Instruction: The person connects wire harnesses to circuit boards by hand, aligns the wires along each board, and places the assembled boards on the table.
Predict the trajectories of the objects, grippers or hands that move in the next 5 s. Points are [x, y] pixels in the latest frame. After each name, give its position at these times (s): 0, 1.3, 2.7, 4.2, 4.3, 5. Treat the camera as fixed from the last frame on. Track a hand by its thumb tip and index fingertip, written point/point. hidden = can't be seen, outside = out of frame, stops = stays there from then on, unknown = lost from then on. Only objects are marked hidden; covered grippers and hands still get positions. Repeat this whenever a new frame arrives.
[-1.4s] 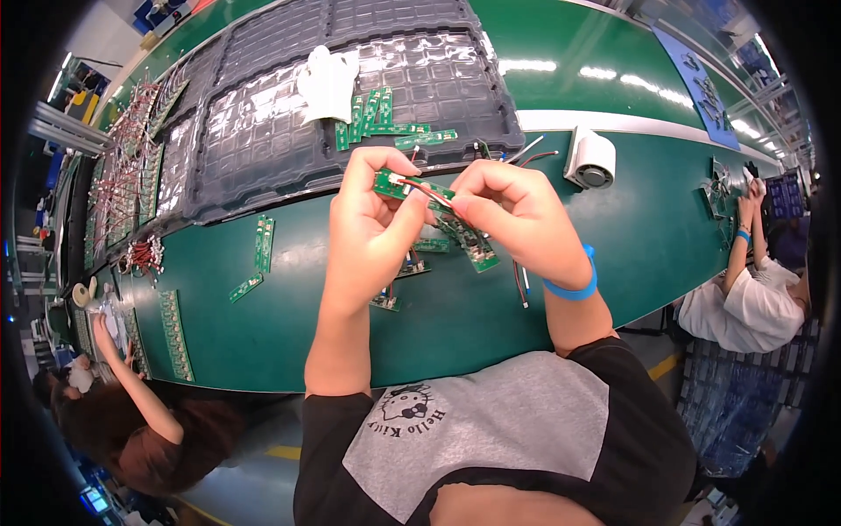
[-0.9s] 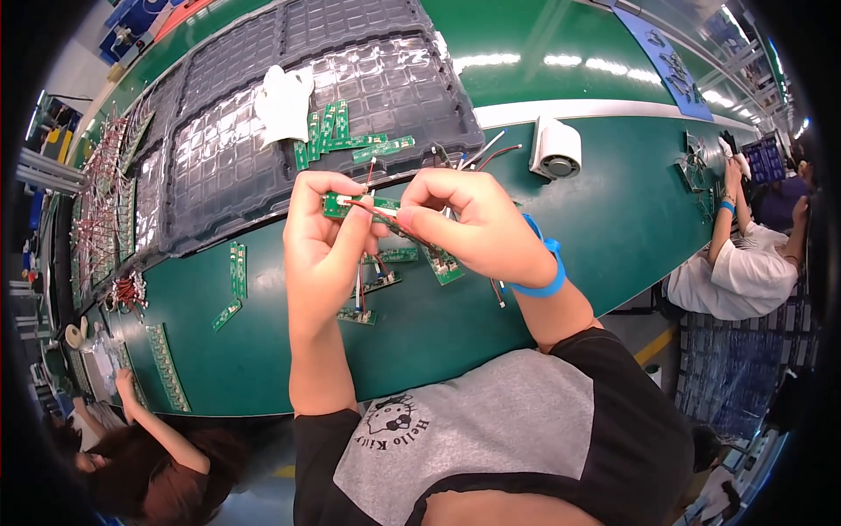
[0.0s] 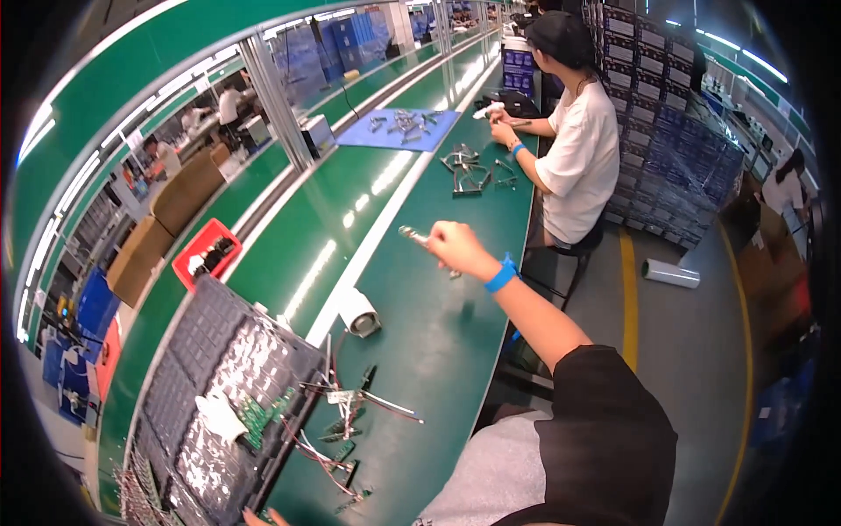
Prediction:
narrow green circuit board: hidden outside [239, 490] [248, 470] [248, 471] [252, 462]
green circuit board with wire harness: hidden [352, 474] [317, 460] [317, 441] [319, 440] [323, 434]
left hand: [278, 507]/[249, 506] outside [267, 458]/[253, 450] [297, 462]/[264, 441] [298, 459]/[264, 437] [290, 449]/[266, 436]
right hand: [423, 244]/[425, 250] [344, 458]/[341, 448] [273, 432]/[278, 440] [284, 430]/[287, 426] [285, 426]/[289, 423] [282, 420]/[288, 420]

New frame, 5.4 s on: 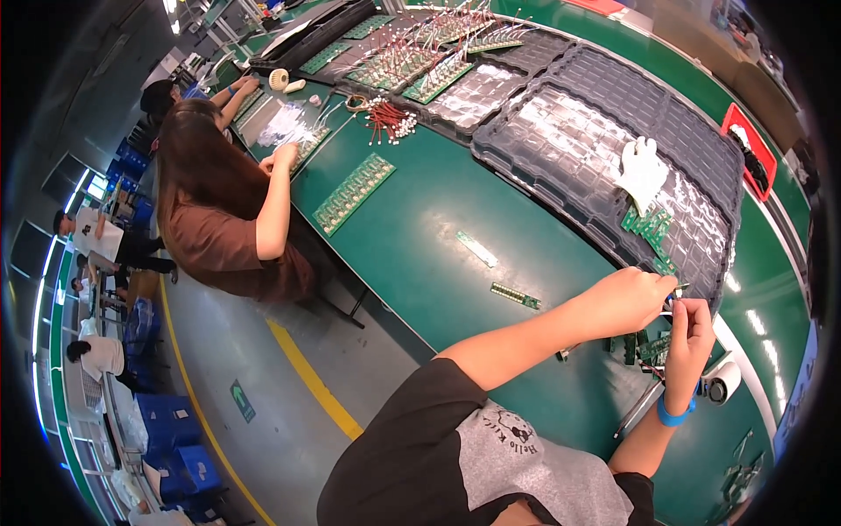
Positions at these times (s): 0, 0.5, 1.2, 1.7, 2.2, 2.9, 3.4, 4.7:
narrow green circuit board: [678, 287] [677, 282] [677, 270] [673, 257] [665, 263] [659, 285] [647, 283] [658, 294]
green circuit board with wire harness: [656, 350] [660, 339] [652, 347] [653, 352] [661, 341] [664, 346] [659, 348] [666, 373]
left hand: [655, 304]/[662, 287] [655, 294]/[662, 282] [660, 276]/[672, 263] [663, 268]/[670, 257] [650, 268]/[657, 256] [639, 280]/[659, 267] [637, 289]/[647, 273] [654, 286]/[661, 284]
right hand: [680, 304]/[677, 309] [691, 309]/[689, 296] [654, 318]/[645, 304] [669, 313]/[655, 319] [683, 293]/[676, 282] [702, 299]/[689, 279] [676, 297]/[674, 285] [672, 312]/[666, 319]

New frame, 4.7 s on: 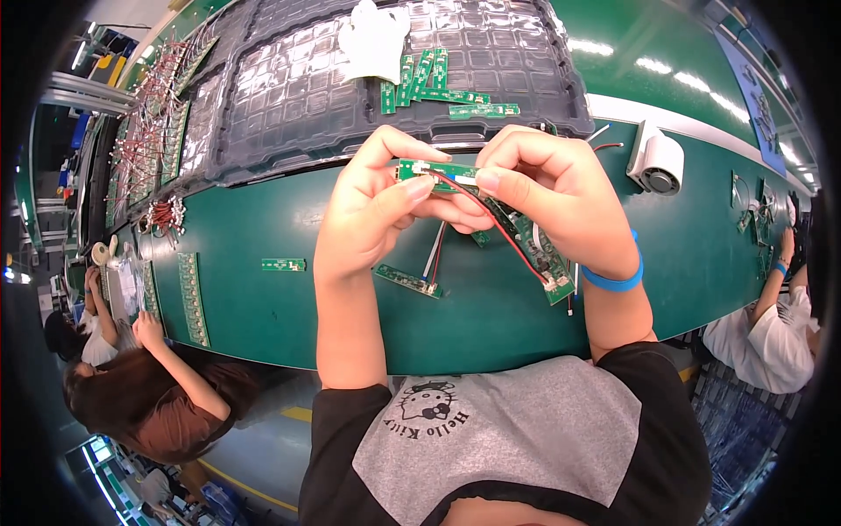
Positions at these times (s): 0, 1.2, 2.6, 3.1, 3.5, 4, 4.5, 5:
green circuit board with wire harness: [543, 260] [520, 251] hidden hidden hidden hidden hidden hidden
narrow green circuit board: [326, 286] [326, 286] [304, 292] [460, 230] [508, 228] [423, 187] [409, 163] [418, 146]
green circuit board with wire harness: hidden hidden [557, 144] [583, 144] [652, 183] [526, 164] [497, 206] [496, 201]
left hand: [420, 174]/[435, 158] [433, 179]/[430, 159] [291, 287]/[284, 290] [482, 237]/[492, 211] [522, 240]/[532, 202] [437, 188]/[425, 179] [427, 170]/[416, 159] [432, 160]/[434, 129]
right hand: [483, 177]/[487, 189] [469, 179]/[474, 183] [555, 174]/[571, 164] [598, 156]/[594, 162] [661, 157]/[657, 132] [527, 114]/[500, 114] [477, 154]/[454, 138] [468, 151]/[457, 136]

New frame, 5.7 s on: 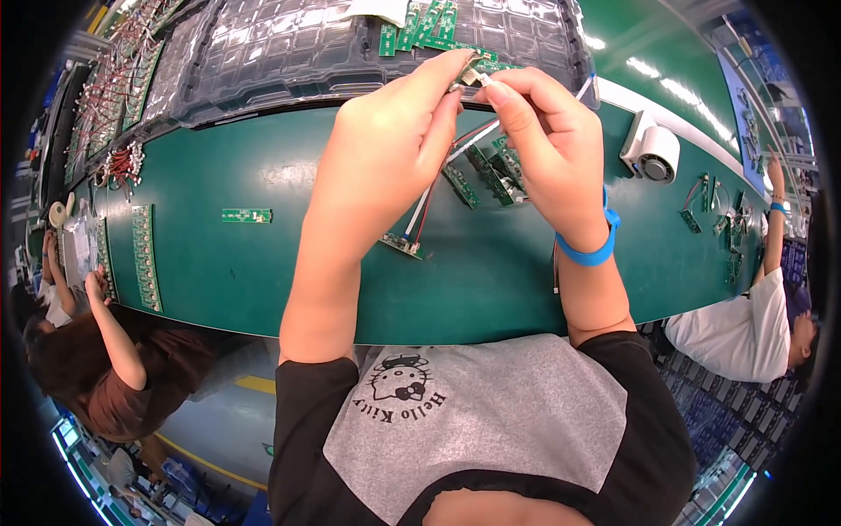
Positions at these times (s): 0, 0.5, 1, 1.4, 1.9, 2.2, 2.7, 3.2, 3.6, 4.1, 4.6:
narrow green circuit board: [465, 75] [478, 87] [480, 81] [473, 81] [418, 73] [410, 100] [405, 74] [421, 90] [431, 93] stops
green circuit board with wire harness: [515, 160] hidden hidden hidden [505, 157] [521, 135] [508, 159] [501, 183] [511, 187] stops
left hand: [454, 97]/[461, 60] [464, 107]/[477, 73] [467, 106]/[478, 68] [467, 102]/[474, 86] [422, 75]/[420, 52] [413, 95]/[409, 61] [394, 68]/[383, 46] [400, 67]/[407, 51] [390, 62]/[419, 55] [395, 67]/[429, 57] [397, 69]/[430, 59]
right hand: [494, 91]/[485, 88] [496, 96]/[489, 107] [495, 94]/[491, 107] [510, 90]/[507, 94] [508, 100]/[509, 110] [541, 70]/[526, 67] [530, 86]/[509, 96] [507, 116]/[496, 132] stops

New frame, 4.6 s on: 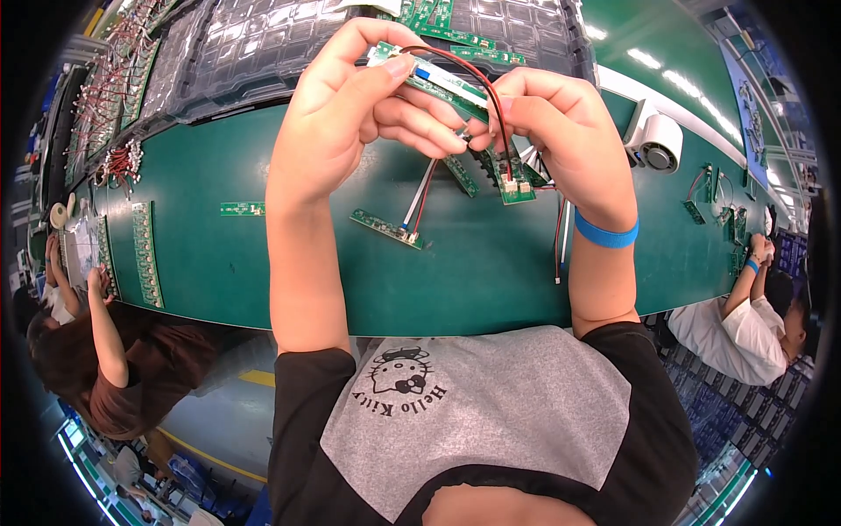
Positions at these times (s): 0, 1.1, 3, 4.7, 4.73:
left hand: [389, 55]/[424, 45] [392, 55]/[417, 43] [400, 59]/[423, 46] [235, 224]/[225, 209] [236, 223]/[226, 209]
right hand: [502, 99]/[486, 118] [500, 92]/[485, 113] [498, 90]/[483, 110] [568, 262]/[555, 242] [561, 264]/[548, 244]

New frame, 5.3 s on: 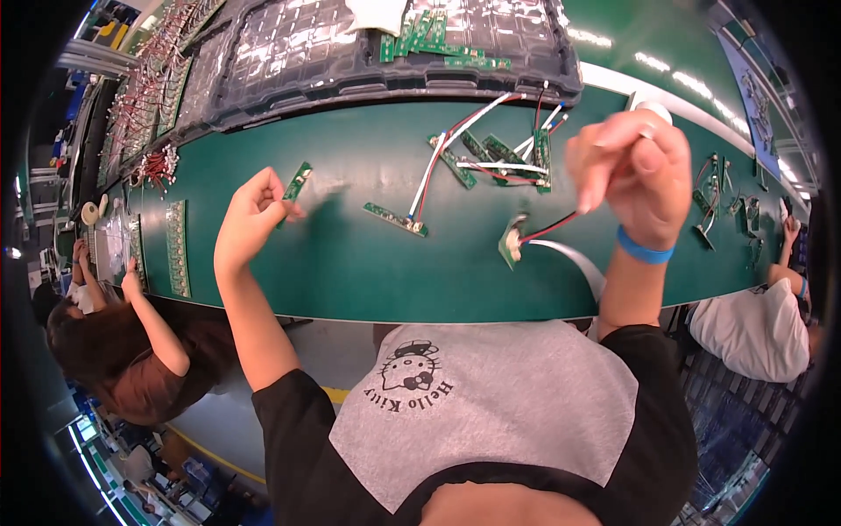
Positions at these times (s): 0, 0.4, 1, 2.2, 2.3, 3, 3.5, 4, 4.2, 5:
narrow green circuit board: [294, 191] [485, 57] [466, 75] [520, 75] [521, 75] [503, 76] [477, 68] [474, 67] [475, 65] [463, 82]
green circuit board with wire harness: [513, 242] [527, 165] [537, 160] [548, 175] [539, 172] [537, 172] [511, 157] [505, 162] [499, 162] [553, 108]
left hand: [287, 202]/[278, 201] [460, 103]/[437, 88] [473, 108]/[480, 61] [502, 113]/[510, 72] [504, 114]/[519, 74] [496, 94]/[492, 85] [465, 65]/[470, 73] [457, 60]/[449, 38] [460, 62]/[444, 28] [450, 88]/[428, 58]
right hand: [648, 151]/[589, 144] [517, 70]/[482, 93] [503, 72]/[481, 91] [529, 78]/[530, 115] [534, 77]/[534, 115] [512, 79]/[517, 116] [561, 92]/[564, 110] [551, 72]/[536, 63] [541, 75]/[531, 83] [559, 47]/[534, 52]

